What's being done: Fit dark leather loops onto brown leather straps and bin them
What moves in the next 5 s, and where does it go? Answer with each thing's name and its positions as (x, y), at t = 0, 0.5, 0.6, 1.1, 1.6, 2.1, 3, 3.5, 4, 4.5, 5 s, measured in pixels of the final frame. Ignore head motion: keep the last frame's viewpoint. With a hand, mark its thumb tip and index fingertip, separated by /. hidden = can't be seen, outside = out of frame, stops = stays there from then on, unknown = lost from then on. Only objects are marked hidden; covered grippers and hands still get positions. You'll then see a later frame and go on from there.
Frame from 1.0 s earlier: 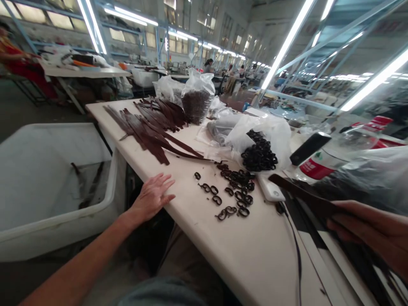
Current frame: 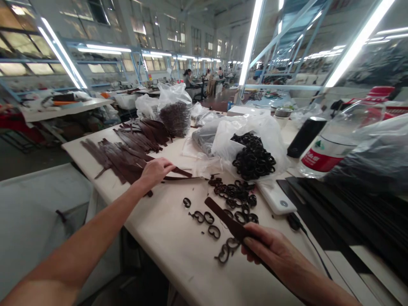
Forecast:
brown leather strap: (245, 235) (242, 235) (243, 237) (273, 266) (267, 266) (266, 232) (255, 247) (285, 283) (258, 265) (253, 264) (256, 267)
clear plastic sleeve: (191, 158) (195, 162) (196, 162) (212, 221) (239, 246) (218, 217) (211, 205) (223, 203) (222, 205) (215, 231) (220, 219)
left hand: (174, 166)/(172, 169) (191, 163)/(188, 165) (190, 161)/(188, 165) (215, 210)/(215, 214) (244, 282)/(243, 271) (222, 219)/(218, 226) (220, 207)/(221, 209) (220, 202)/(221, 204) (231, 217)/(230, 217) (228, 220)/(231, 221) (228, 225)/(232, 222)
right hand: (241, 238)/(238, 246) (239, 237)/(237, 246) (239, 237)/(237, 246) (248, 236)/(239, 230) (241, 241)/(236, 238) (256, 228)/(252, 228) (243, 244)/(254, 259) (248, 251)/(252, 265) (246, 252)/(249, 268) (244, 255)/(247, 272) (245, 257)/(248, 273)

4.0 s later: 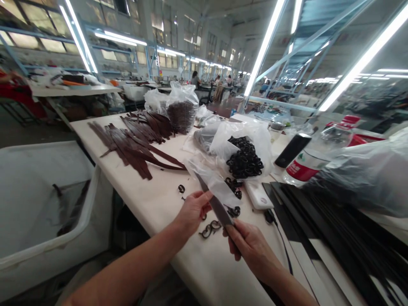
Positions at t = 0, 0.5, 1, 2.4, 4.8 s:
brown leather strap: (233, 234) (229, 232) (231, 234) (225, 231) (328, 253)
clear plastic sleeve: (212, 187) (204, 203) (208, 197) (206, 220) (287, 241)
left hand: (217, 196)/(217, 199) (215, 197)/(218, 201) (214, 201)/(218, 202) (199, 201)/(203, 200) (224, 216)/(227, 214)
right hand: (225, 225)/(226, 239) (223, 227)/(224, 242) (224, 228)/(225, 242) (222, 231)/(224, 246) (309, 230)/(299, 211)

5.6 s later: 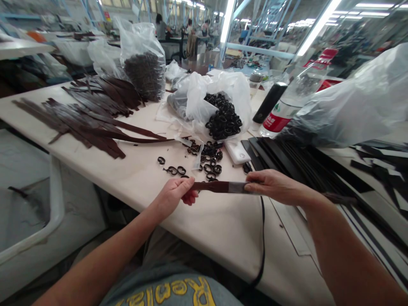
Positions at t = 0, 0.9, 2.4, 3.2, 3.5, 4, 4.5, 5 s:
brown leather strap: (287, 190) (284, 193) (290, 190) (293, 195) (292, 196) (291, 196) (289, 202) (279, 206)
clear plastic sleeve: (255, 187) (279, 193) (290, 190) (290, 195) (290, 196) (289, 196) (288, 201) (278, 206)
small dark leather loop: hidden hidden (199, 169) (202, 176) (202, 178) (202, 183) (199, 182) (197, 180)
left hand: (196, 177)/(197, 195) (199, 183)/(194, 195) (201, 169)/(200, 165) (200, 174)/(201, 171) (202, 177)/(201, 172) (203, 183)/(203, 178) (197, 181)/(197, 177) (186, 173)/(186, 170)
right hand: (243, 184)/(248, 189) (199, 193)/(200, 186) (217, 173)/(217, 177) (212, 180)/(214, 183) (211, 183)/(213, 187) (206, 186)/(208, 187) (204, 188)/(208, 190) (200, 190)/(203, 182)

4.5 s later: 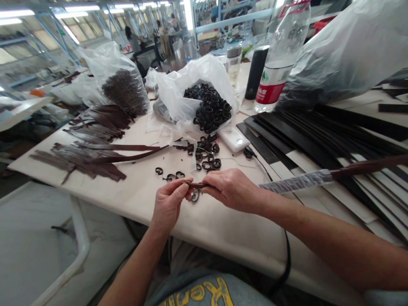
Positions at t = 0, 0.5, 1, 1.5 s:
brown leather strap: (296, 182) (287, 189) (289, 197) (281, 199)
clear plastic sleeve: (295, 182) (286, 189) (292, 197) (281, 199)
small dark leather loop: (193, 185) (194, 183) (199, 189) (198, 193)
left hand: (189, 186)/(191, 180) (177, 181)/(178, 177) (197, 192)/(197, 184) (194, 195)/(194, 187)
right hand: (201, 190)/(207, 190) (200, 192)/(201, 183) (199, 194)/(205, 193) (198, 197)/(204, 195)

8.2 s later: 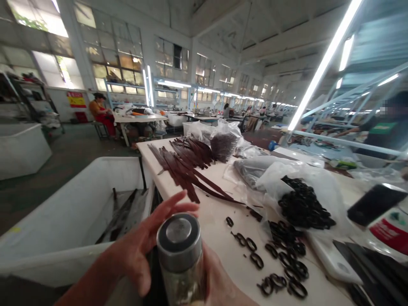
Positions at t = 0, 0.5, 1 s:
glass tea bottle with metal lid: (182, 268) (171, 267) (178, 250)
left hand: (133, 291)/(180, 194) (132, 301)/(191, 204) (180, 261)/(176, 202)
right hand: outside/(177, 232) (176, 282)/(171, 258) (172, 292)/(180, 234)

